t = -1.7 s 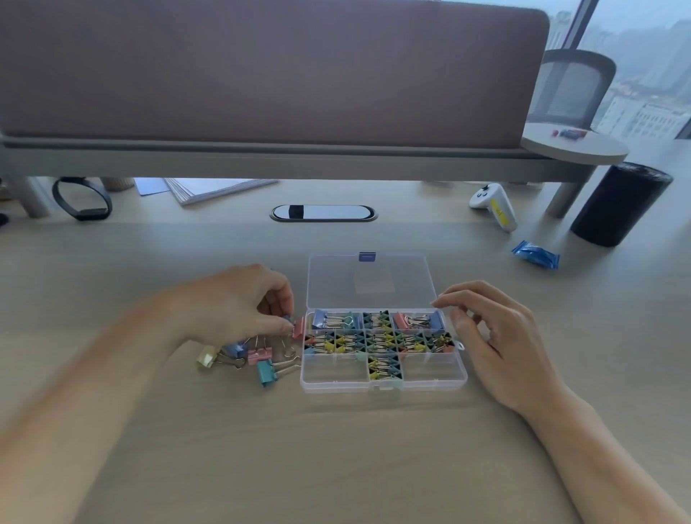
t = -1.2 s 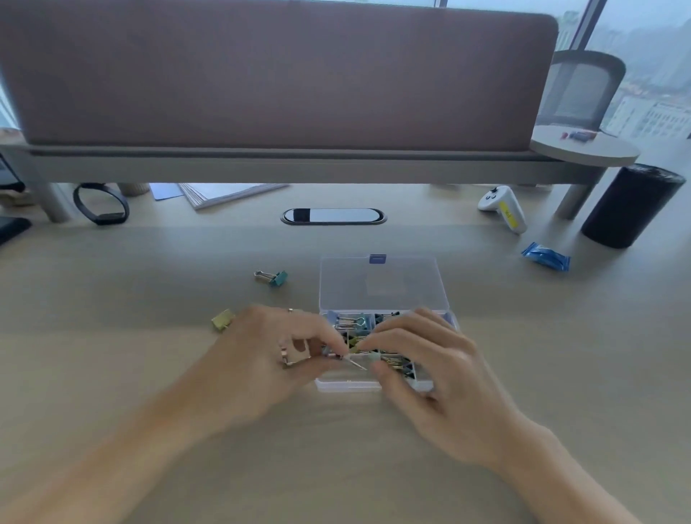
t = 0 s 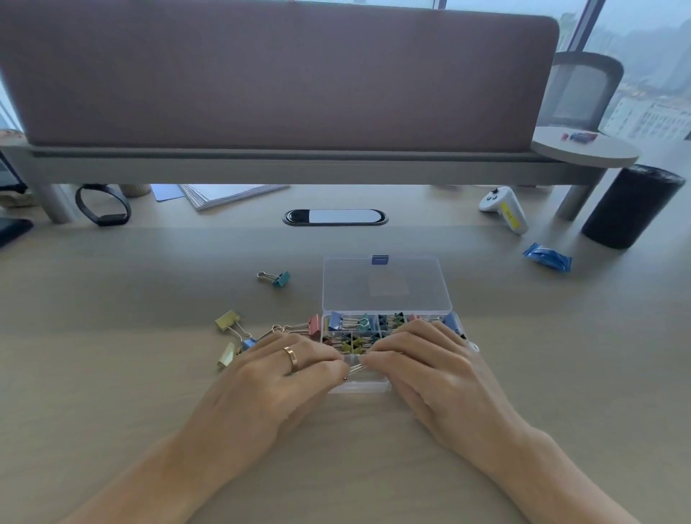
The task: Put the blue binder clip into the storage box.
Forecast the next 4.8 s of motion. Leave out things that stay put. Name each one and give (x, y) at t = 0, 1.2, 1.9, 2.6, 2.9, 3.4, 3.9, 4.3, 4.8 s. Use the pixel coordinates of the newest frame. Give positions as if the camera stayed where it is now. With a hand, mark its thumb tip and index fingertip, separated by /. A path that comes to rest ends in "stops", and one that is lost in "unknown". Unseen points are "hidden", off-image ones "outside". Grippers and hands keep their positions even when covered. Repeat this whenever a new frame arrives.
blue binder clip: (351, 370) (346, 382) (337, 382) (338, 383) (338, 381) (338, 383) (336, 383) stops
left hand: (327, 377)/(344, 370) (335, 381)/(349, 377) (340, 394)/(348, 379) (339, 394)/(337, 376) (343, 391)/(340, 371) (343, 394)/(343, 379) (346, 396)/(347, 379) (316, 329)/(326, 314) (258, 313)/(277, 316)
right hand: (384, 359)/(368, 357) (368, 383)/(366, 385) (369, 385)/(368, 390) (367, 384)/(369, 394) (365, 386)/(368, 393) (367, 386)/(368, 391) (365, 386)/(367, 391) (364, 387)/(367, 386) (366, 383)/(373, 382)

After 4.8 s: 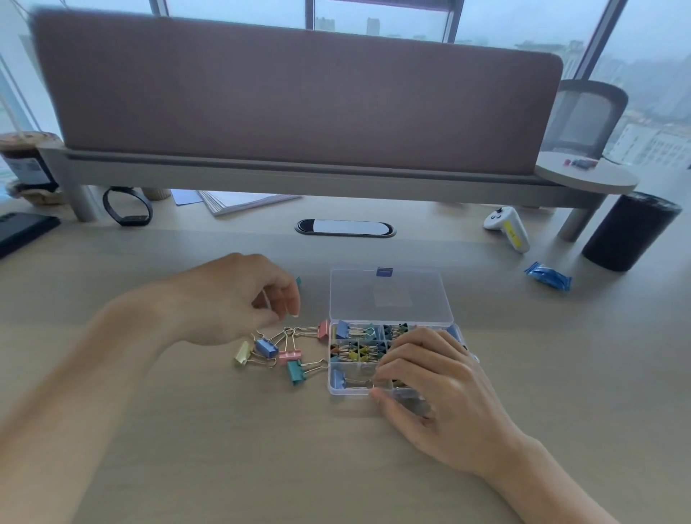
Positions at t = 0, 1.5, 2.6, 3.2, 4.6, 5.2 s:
large teal binder clip: (299, 372) (398, 350) (372, 380) (370, 381) (380, 380) (380, 380)
yellow binder clip: (248, 320) (248, 320) (248, 320) (248, 320) (245, 324) (370, 348)
left hand: (273, 314)/(292, 317) (378, 351)/(379, 345) (367, 375)/(368, 379) (362, 381)/(360, 389) (229, 324)/(267, 315) (362, 362)/(371, 355)
right hand: (372, 385)/(379, 384) (406, 351)/(400, 346) (378, 385)/(381, 386) (375, 387)/(384, 390) (373, 390)/(374, 378) (386, 366)/(387, 345)

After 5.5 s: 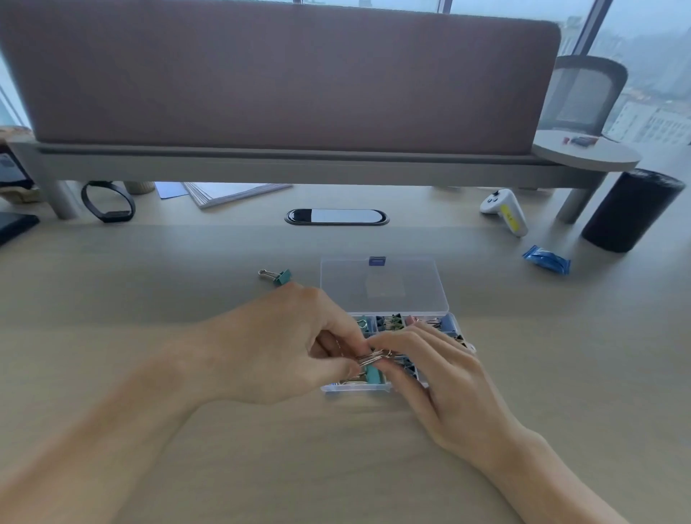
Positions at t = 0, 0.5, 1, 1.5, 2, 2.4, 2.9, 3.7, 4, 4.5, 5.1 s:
yellow binder clip: (367, 358) (372, 347) (339, 367) (341, 361) (356, 359) (359, 371) (358, 370) (356, 356) stops
left hand: (361, 365)/(380, 365) (369, 359)/(368, 345) (340, 380)/(349, 363) (343, 369)/(345, 354) (352, 356)/(353, 340) (364, 371)/(361, 347) (364, 366)/(361, 343) (358, 358)/(353, 340) (358, 360)/(351, 341) (361, 361)/(357, 340) (358, 359)/(359, 338)
right hand: (385, 352)/(375, 340) (400, 340)/(391, 340) (377, 359)/(369, 359) (371, 370)/(371, 364) (384, 371)/(382, 335) (373, 384)/(369, 329) (369, 386)/(363, 326) (371, 384)/(374, 328) (370, 385)/(373, 336) (369, 385)/(367, 331) (368, 390)/(368, 332)

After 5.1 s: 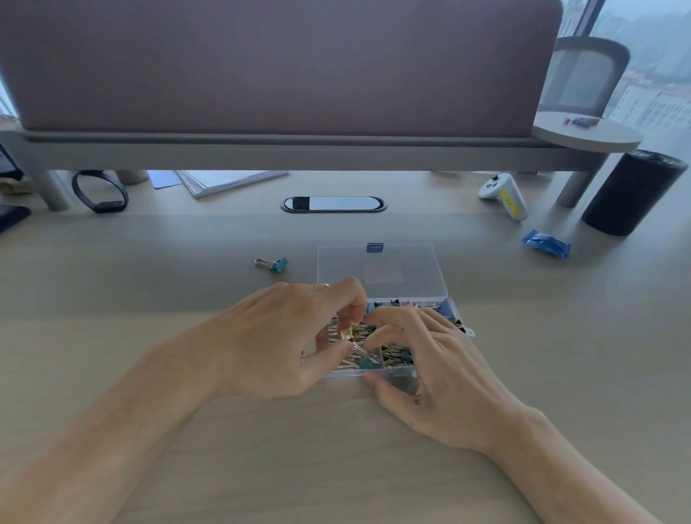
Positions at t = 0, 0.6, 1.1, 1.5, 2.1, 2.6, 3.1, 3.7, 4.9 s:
yellow binder clip: (350, 339) (348, 332) (329, 332) (333, 352) (336, 351) (336, 354) (336, 353) (335, 338) (335, 365)
left hand: (356, 344)/(356, 322) (349, 328)/(343, 314) (324, 323)/(319, 313) (324, 358)/(331, 340) (331, 357)/(338, 335) (329, 359)/(336, 339) (328, 359)/(336, 337) (322, 345)/(331, 330) (336, 372)/(330, 368)
right hand: (366, 375)/(366, 317) (371, 356)/(371, 349) (344, 377)/(349, 363) (346, 380)/(353, 372) (349, 373)/(354, 365) (351, 374)/(353, 366) (358, 378)/(360, 371) (357, 378)/(360, 361) (362, 368)/(364, 372)

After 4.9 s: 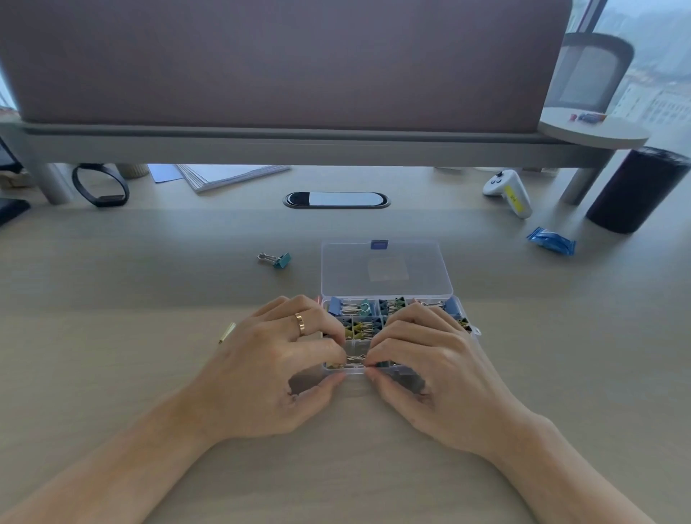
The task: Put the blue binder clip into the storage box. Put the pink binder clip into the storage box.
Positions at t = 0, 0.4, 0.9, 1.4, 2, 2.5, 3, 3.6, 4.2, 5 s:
pink binder clip: hidden hidden hidden hidden (285, 327) (281, 328) (385, 321) (386, 334) (381, 350) (376, 352)
left hand: (342, 369)/(335, 365) (343, 369)/(340, 366) (338, 369)/(343, 370) (335, 372)/(335, 342) (292, 339)/(294, 320) (296, 334)/(294, 333) (401, 332)/(396, 323) (360, 342)/(368, 336) (355, 354)/(368, 357) (360, 363)/(362, 364)
right hand: (368, 364)/(370, 369) (367, 365)/(370, 370) (367, 367)/(371, 369) (369, 365)/(371, 366) (366, 366)/(370, 358) (367, 363)/(370, 355) (370, 353)/(392, 308) (379, 352)/(388, 333) (386, 359)/(380, 354) (383, 356)/(373, 353)

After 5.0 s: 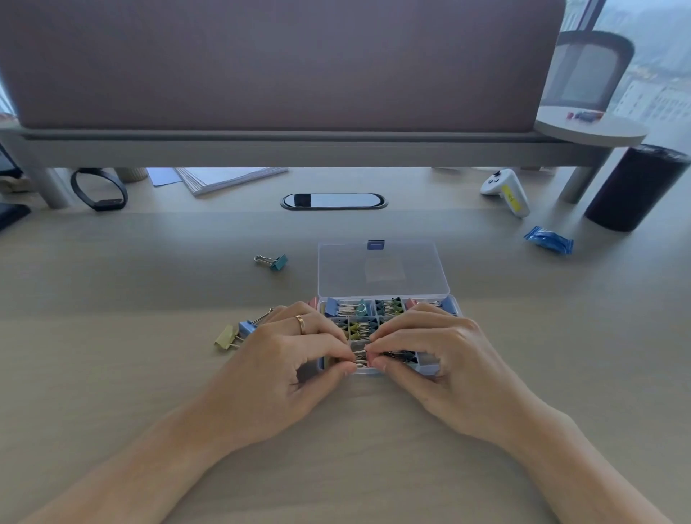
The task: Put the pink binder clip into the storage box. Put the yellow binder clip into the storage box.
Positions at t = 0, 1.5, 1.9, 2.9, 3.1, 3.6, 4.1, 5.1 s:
blue binder clip: (248, 327) (248, 327) (275, 317) (330, 296) (426, 338) (428, 351) stops
small teal binder clip: (275, 263) (275, 263) (275, 263) (275, 263) (275, 263) (275, 263) (275, 263) (285, 274)
left hand: (353, 364)/(356, 365) (353, 361)/(354, 360) (333, 331)/(339, 329) (342, 309)/(334, 296) (442, 348)/(440, 333) (451, 360)/(447, 347) (446, 367)/(437, 356) (276, 276)/(299, 264)
right hand: (377, 357)/(367, 354) (375, 357)/(368, 350) (390, 333)/(385, 327) (459, 266)/(428, 277) (465, 278)/(445, 285) (446, 342)/(436, 279) (455, 353)/(434, 281) (459, 333)/(438, 286)

